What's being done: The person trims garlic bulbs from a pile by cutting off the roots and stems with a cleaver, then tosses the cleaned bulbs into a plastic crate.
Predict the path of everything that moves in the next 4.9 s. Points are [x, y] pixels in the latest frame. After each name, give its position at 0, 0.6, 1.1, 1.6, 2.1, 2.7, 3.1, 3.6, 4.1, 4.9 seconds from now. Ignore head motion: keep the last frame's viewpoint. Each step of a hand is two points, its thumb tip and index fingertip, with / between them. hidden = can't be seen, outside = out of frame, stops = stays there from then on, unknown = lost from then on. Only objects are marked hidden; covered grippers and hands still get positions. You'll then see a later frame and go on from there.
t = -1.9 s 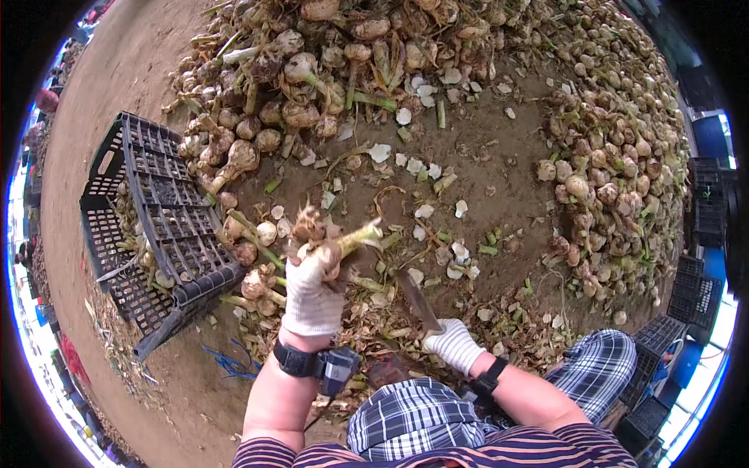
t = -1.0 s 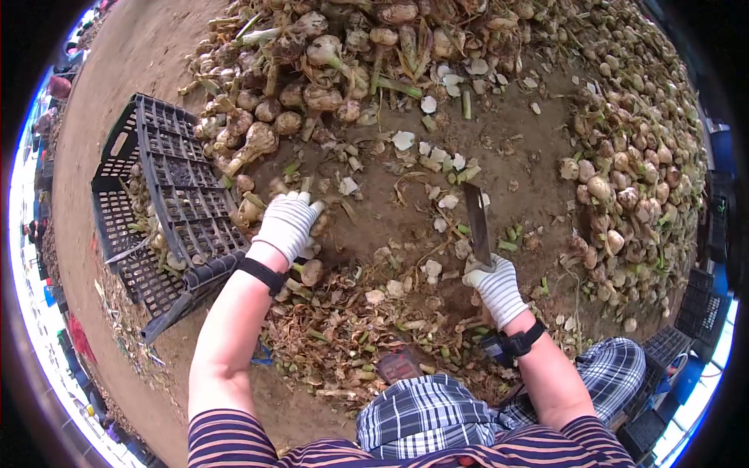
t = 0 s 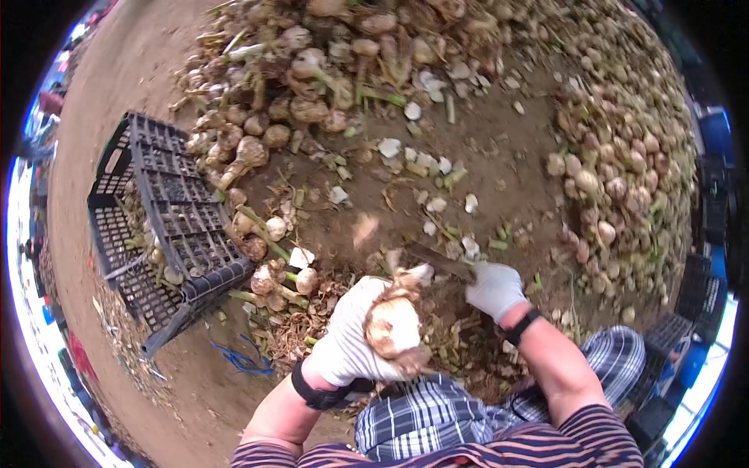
steel cleaver: [442, 262] [424, 217] [467, 229] [393, 272] [382, 293] [412, 249] [427, 286] [428, 277] [454, 233] [390, 279]
garlic bulb with pale stem: [393, 325] [344, 243] hidden hidden hidden hidden hidden hidden hidden hidden
white garlic bulb: [276, 228] [276, 228] [276, 228] [345, 243] [364, 270] [351, 250] [342, 267] [323, 259] hidden hidden
garlic bulb with long green stem: [245, 221] [245, 221] [245, 221] [245, 221] [245, 221] [245, 221] [245, 221] [245, 221] [249, 221] [354, 250]
left hand: [415, 340]/[405, 279] [339, 235]/[346, 235] [337, 203]/[327, 164] [353, 269]/[335, 221] [389, 291]/[380, 267] [372, 275]/[332, 231] [360, 286]/[367, 258] [353, 264]/[340, 233] [283, 217]/[248, 204] [379, 266]/[371, 238]
right hand: [471, 284]/[472, 273] [409, 272]/[411, 274] [446, 279]/[453, 270] [433, 284]/[439, 278] [425, 294]/[428, 284] [424, 291]/[418, 284] [434, 292]/[433, 284] [456, 305]/[458, 300] [457, 274]/[458, 270] [435, 287]/[445, 283]

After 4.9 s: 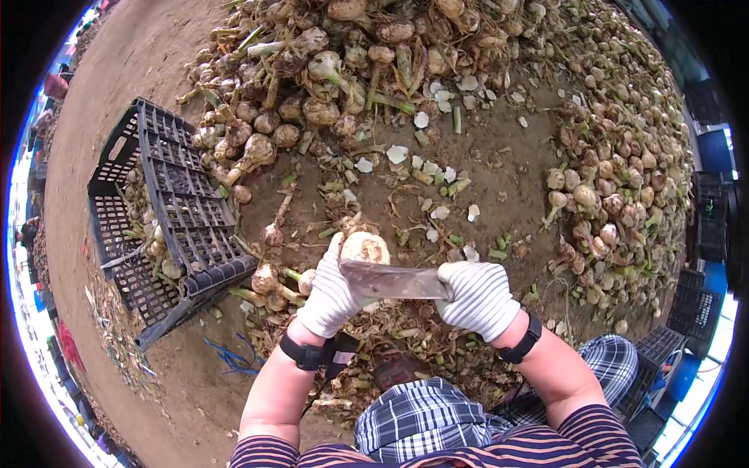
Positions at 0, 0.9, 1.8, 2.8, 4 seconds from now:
steel cleaver: [396, 282] [472, 231] [488, 231] [381, 290] [413, 251]
garlic bulb with long green stem: [364, 252] [339, 237] hidden hidden hidden
brownish garlic bulb: [273, 235] [273, 235] hidden [381, 262] hidden
left hand: [388, 268]/[380, 241] [375, 258]/[337, 211] [307, 203]/[335, 184] [384, 275]/[381, 248] [502, 309]/[512, 221]
right hand: [439, 291]/[450, 288] [460, 267]/[460, 263] [460, 276]/[465, 265] [434, 297]/[435, 290] [421, 299]/[414, 287]

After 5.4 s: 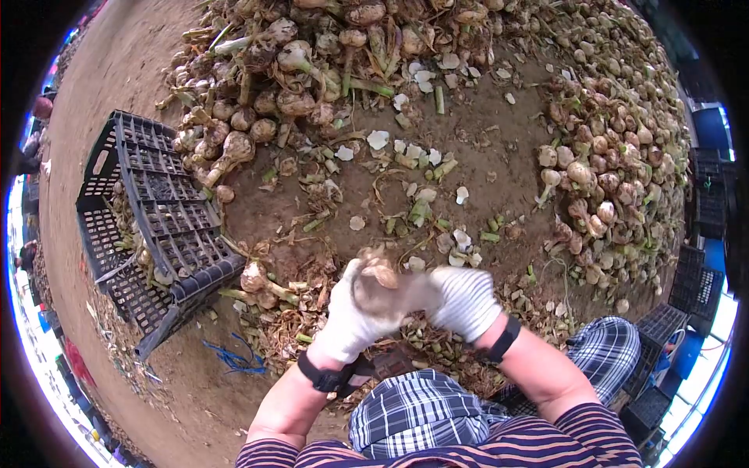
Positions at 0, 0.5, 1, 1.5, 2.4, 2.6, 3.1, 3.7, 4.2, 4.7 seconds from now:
steel cleaver: [398, 294] [439, 222] [389, 253] [436, 221] [358, 306] [438, 244] [398, 209] [449, 218] [361, 293] [404, 260]
garlic bulb with slim green stem: [376, 278] [311, 237] [516, 157] hidden hidden hidden hidden hidden hidden hidden
pinkish garlic bulb with stem: [253, 277] [253, 277] [253, 277] [249, 275] [343, 277] [344, 284] [319, 236] hidden hidden hidden
tan garlic bulb with stem: [266, 298] [266, 298] [266, 298] [266, 298] [266, 298] [266, 298] [266, 298] [287, 286] [320, 267] [361, 318]
left hand: [401, 287]/[398, 261] [318, 232]/[316, 224] [484, 267]/[468, 182] [277, 284]/[245, 261] [344, 289]/[350, 271] [305, 250]/[340, 244] [310, 256]/[325, 220] [299, 288]/[288, 236] [346, 282]/[328, 244] [388, 327]/[372, 285]
right hand: [439, 293]/[440, 284] [412, 281]/[413, 279] [390, 304]/[390, 303] [428, 268]/[431, 264] [410, 297]/[406, 285] [460, 259]/[460, 251] [387, 274]/[393, 278] [438, 269]/[439, 247] [415, 298]/[418, 288] [443, 280]/[444, 273]

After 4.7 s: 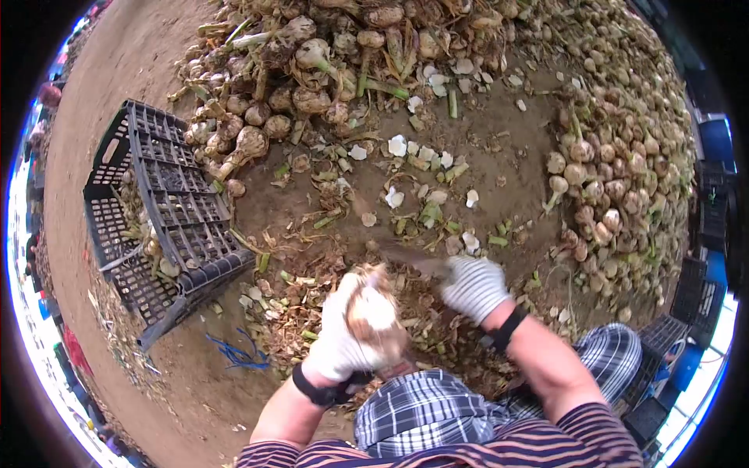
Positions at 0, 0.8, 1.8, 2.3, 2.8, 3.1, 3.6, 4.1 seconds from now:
steel cleaver: [413, 260] hidden [483, 204] [391, 263] [378, 290] [459, 223] [441, 207] [406, 238]
tan garlic bulb with stem: [373, 314] [497, 202] hidden hidden hidden hidden hidden hidden
large garlic bulb with thick stem: [250, 142] [250, 142] [244, 146] [361, 233] [371, 259] [350, 243] [346, 227] [560, 163]
left hand: [398, 324]/[383, 282] [518, 243]/[516, 187] [277, 161]/[235, 147] [369, 277]/[365, 229] [397, 290]/[380, 250] [384, 286]/[344, 205] [324, 218]/[350, 203] [478, 268]/[489, 211]
right hand: [451, 281]/[452, 274] [412, 318]/[408, 313] [466, 242]/[471, 236] [438, 275]/[440, 269] [413, 285]/[422, 279] [469, 250]/[480, 237] [418, 264]/[421, 264] [404, 293]/[407, 286]

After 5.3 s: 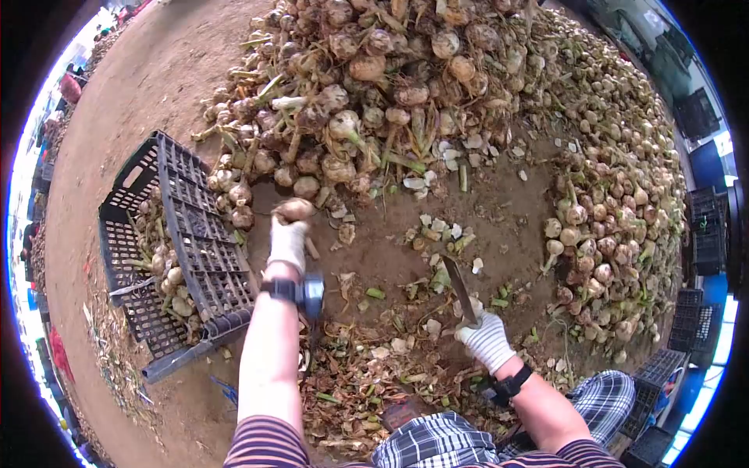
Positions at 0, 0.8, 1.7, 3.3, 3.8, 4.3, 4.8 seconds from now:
steel cleaver: [460, 290] [417, 344] [444, 269] [418, 324] [411, 345] [456, 301] [428, 321]
garlic bulb with brown stem: [294, 212] [407, 321] [383, 281] hidden hidden hidden hidden
round dirty garlic bulb: [307, 187] [307, 187] [307, 187] [385, 300] [409, 321] [364, 294] [393, 321]
left hand: [306, 220]/[301, 201] [439, 343]/[420, 307] [415, 282]/[402, 273] [412, 327]/[401, 288] [426, 326]/[422, 310] [400, 314]/[371, 276] [410, 333]/[415, 318]
right hand: [460, 331]/[460, 317] [447, 344]/[452, 336] [428, 314]/[430, 314] [453, 335]/[460, 331] [447, 350]/[447, 339] [457, 334]/[460, 330] [458, 343]/[457, 333]

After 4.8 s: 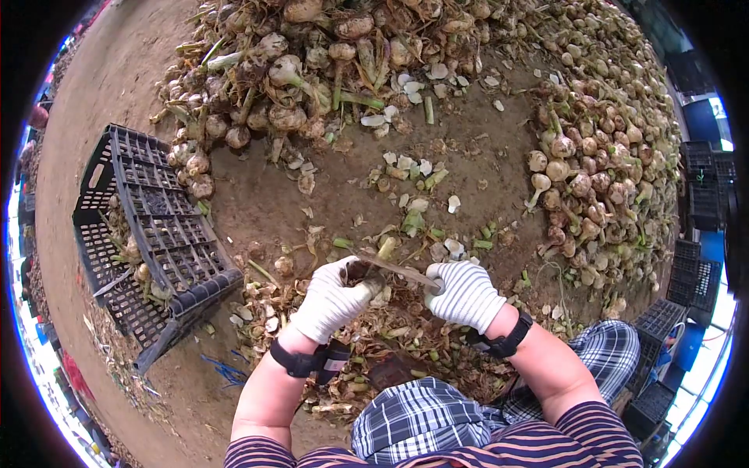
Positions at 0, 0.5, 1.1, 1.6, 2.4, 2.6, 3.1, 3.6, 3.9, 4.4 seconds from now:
steel cleaver: [398, 270] [514, 223] [509, 212] [475, 168] hidden [674, 135] [508, 120] [494, 125] stops
left hand: [373, 286]/[378, 268] [451, 142]/[419, 110] [308, 345]/[293, 311] [305, 179]/[271, 159] [315, 104]/[299, 75] [313, 104]/[297, 79] [287, 198]/[260, 170] [395, 42]/[363, 9] [379, 153]/[348, 128] [416, 58]/[370, 50]
right hand: [433, 293]/[432, 281] [491, 265]/[499, 261] [491, 246]/[493, 243] [455, 209]/[462, 206] unknown

